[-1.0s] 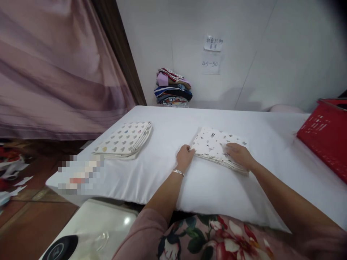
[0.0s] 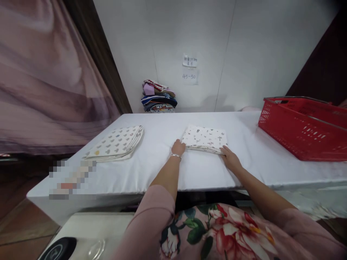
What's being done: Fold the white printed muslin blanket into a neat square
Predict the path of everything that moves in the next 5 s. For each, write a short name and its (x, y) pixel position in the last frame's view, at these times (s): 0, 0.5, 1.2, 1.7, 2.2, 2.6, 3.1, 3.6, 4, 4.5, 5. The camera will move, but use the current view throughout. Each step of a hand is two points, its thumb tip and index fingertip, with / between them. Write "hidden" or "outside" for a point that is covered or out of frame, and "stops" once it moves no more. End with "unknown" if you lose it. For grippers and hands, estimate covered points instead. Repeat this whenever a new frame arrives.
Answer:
white printed muslin blanket: (204, 139) (203, 140) (203, 140) (202, 140) (202, 140) (203, 140) (204, 139) (202, 140) (187, 144) stops
right hand: (222, 155)/(219, 149) (223, 155)/(219, 149) (221, 156)/(220, 150) (221, 158)/(220, 150) (222, 155)/(219, 149) (225, 153)/(218, 148) (225, 152)/(220, 148) (224, 153)/(219, 148) (210, 154)/(204, 150) (206, 150)/(203, 148) (204, 151)/(201, 151)

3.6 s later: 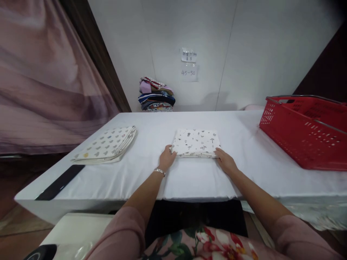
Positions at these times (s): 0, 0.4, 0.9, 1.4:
white printed muslin blanket: (196, 143) (179, 147) stops
left hand: (173, 152)/(171, 146) (156, 161)/(153, 155) (174, 157)/(176, 155) (179, 158)/(180, 157)
right hand: (218, 157)/(213, 152) (203, 158)/(197, 154) (199, 155)/(196, 152) (196, 156)/(194, 155)

